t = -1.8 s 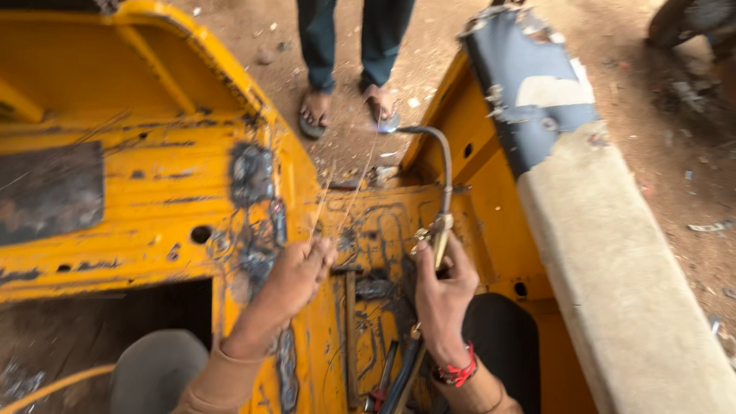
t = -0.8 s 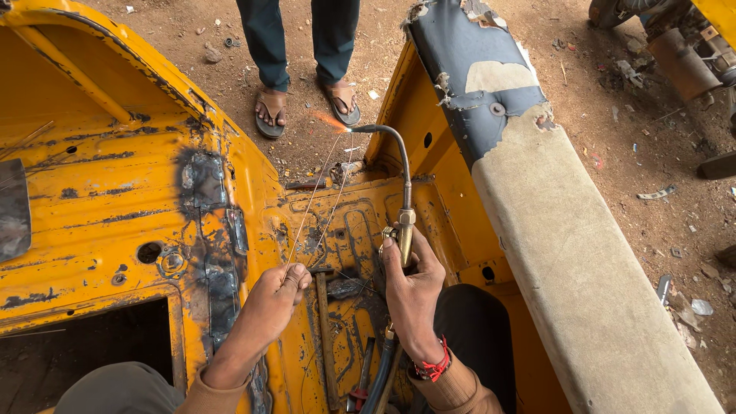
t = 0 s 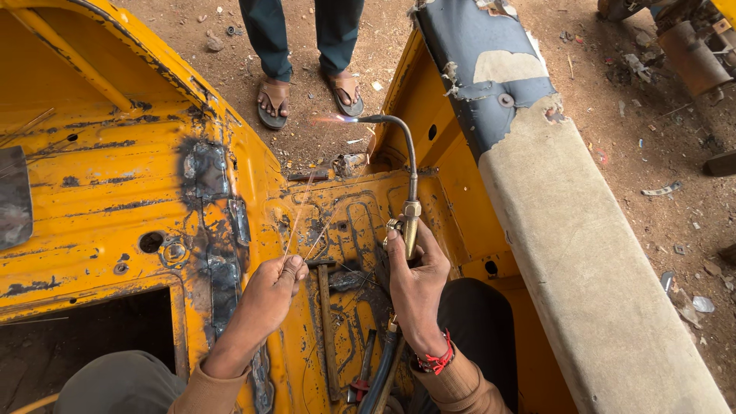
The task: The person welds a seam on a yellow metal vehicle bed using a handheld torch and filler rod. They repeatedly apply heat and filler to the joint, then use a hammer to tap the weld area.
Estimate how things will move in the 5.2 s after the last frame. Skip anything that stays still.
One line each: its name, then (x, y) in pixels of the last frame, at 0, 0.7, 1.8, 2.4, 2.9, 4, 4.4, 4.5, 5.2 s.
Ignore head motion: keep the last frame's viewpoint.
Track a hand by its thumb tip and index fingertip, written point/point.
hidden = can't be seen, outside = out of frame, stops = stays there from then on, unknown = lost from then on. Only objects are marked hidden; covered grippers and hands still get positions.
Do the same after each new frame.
brass gas welding torch: (412, 213) (418, 212) (383, 216) (374, 217) (354, 220) (308, 244) stops
thin copper filler rod: (301, 224) outside (17, 250) (48, 225) (13, 213) (69, 208) (77, 204) (79, 204) (85, 202)
left hand: (298, 255)/(301, 282) outside (45, 292)/(53, 248) (84, 209)/(88, 209) (83, 209)/(83, 208) (175, 194)/(159, 198) stops
right hand: (392, 234)/(401, 215) (396, 232)/(404, 218) (367, 237)/(369, 232) (359, 236)/(365, 233) (342, 242)/(350, 240) (298, 262)/(305, 261) stops

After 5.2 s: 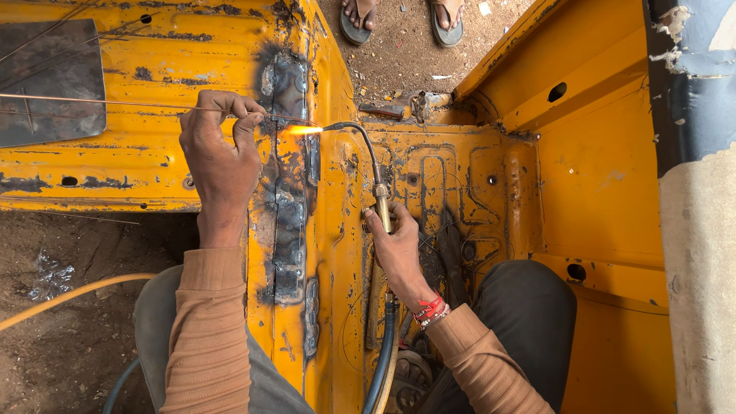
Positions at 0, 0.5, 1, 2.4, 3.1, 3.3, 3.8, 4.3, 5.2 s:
brass gas welding torch: (381, 192) (384, 190) (371, 189) (367, 179) stops
thin copper filler rod: (155, 106) (160, 104) (171, 102) (188, 102) (189, 96) (193, 97) (195, 96) (201, 95) (213, 96)
right hand: (368, 212)/(371, 215) (370, 210)/(374, 214) (361, 208)/(366, 208) (363, 202)/(371, 190) (364, 202)/(372, 190) (364, 202)/(372, 188) (364, 201)/(373, 186) (363, 201)/(371, 194) (363, 203)/(370, 195)

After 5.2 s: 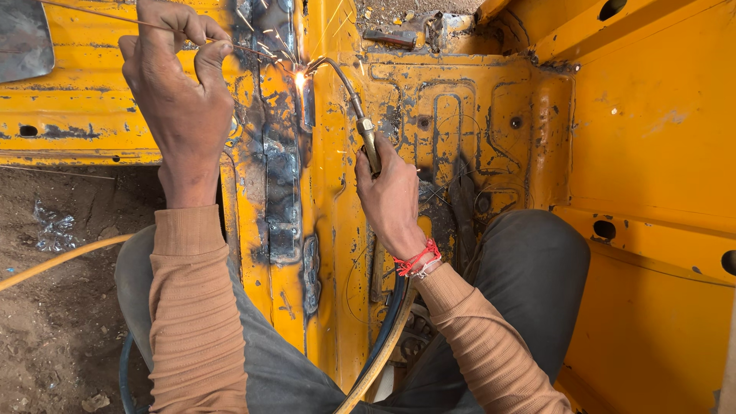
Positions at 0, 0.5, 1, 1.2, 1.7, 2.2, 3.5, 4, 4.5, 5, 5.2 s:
brass gas welding torch: (365, 127) (365, 125) (364, 126) (363, 127) (364, 125) (364, 126) (363, 127) (371, 142) (370, 150) stops
thin copper filler rod: (144, 23) (148, 21) (156, 20) (157, 21) (161, 16) (247, 45) (250, 47) (238, 48) (254, 62) (258, 64) (260, 64)
left hand: (218, 35)/(203, 44) (221, 35)/(205, 45) (227, 36)/(209, 46) (228, 39)/(210, 45) (227, 39)/(213, 45) (226, 39)/(213, 42) (228, 41)/(220, 44) (212, 45)/(194, 35) (228, 54)/(218, 47) (229, 55)/(227, 50) (230, 56)/(226, 48)
right hand: (362, 153)/(372, 142) (361, 154)/(372, 140) (361, 154)/(372, 144) (362, 154)/(371, 144) (361, 154)/(373, 143) (361, 154)/(371, 144) (360, 155)/(370, 143) (370, 171)/(381, 152) (369, 179)/(377, 165) stops

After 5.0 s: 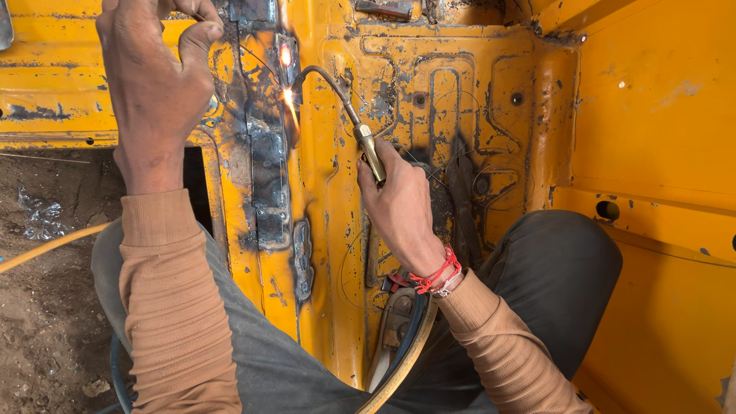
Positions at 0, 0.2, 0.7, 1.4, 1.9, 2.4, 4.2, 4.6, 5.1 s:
left hand: (201, 34)/(197, 28) (203, 35)/(196, 26) (205, 35)/(200, 28) (204, 36)/(194, 26) (206, 38)/(177, 13) (205, 46)/(175, 16) unknown

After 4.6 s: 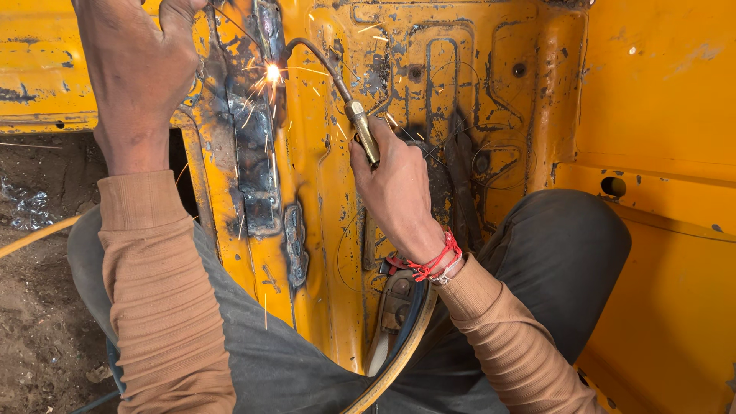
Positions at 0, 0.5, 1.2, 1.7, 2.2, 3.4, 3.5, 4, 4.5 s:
thin copper filler rod: (223, 15) (224, 18) (227, 16) (228, 19) (230, 19) (232, 16) (227, 12) outside outside
left hand: (177, 17)/outside (181, 14)/(173, 3) (185, 10)/(184, 9) (194, 11)/(181, 4) (198, 18)/outside (201, 10)/(199, 5) (193, 1)/outside outside outside

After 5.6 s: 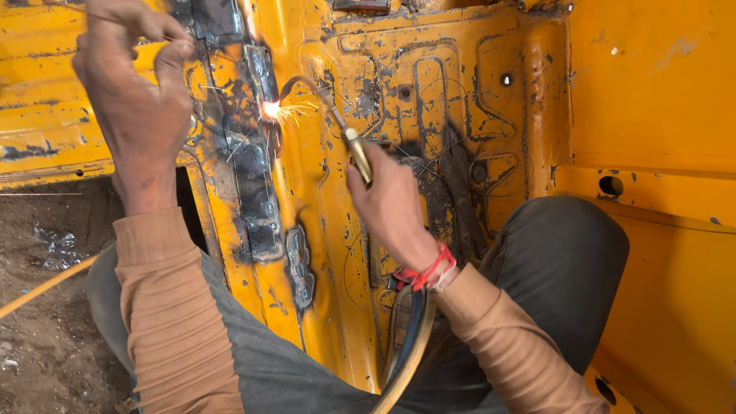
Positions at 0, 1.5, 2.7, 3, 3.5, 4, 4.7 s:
brass gas welding torch: (351, 137) (327, 136) (309, 130) stops
thin copper filler rod: (207, 48) (119, 76) (135, 79) (137, 76) stops
left hand: (172, 44)/(149, 47) (203, 45)/(193, 48) (210, 53)/(213, 53) (209, 54)/(214, 58) (214, 51)/(216, 56) (221, 51)/(221, 59) (219, 54)/(223, 53)
right hand: (351, 165)/(357, 150) (314, 147)/(313, 152) (301, 143)/(296, 148) (302, 143)/(297, 149) stops

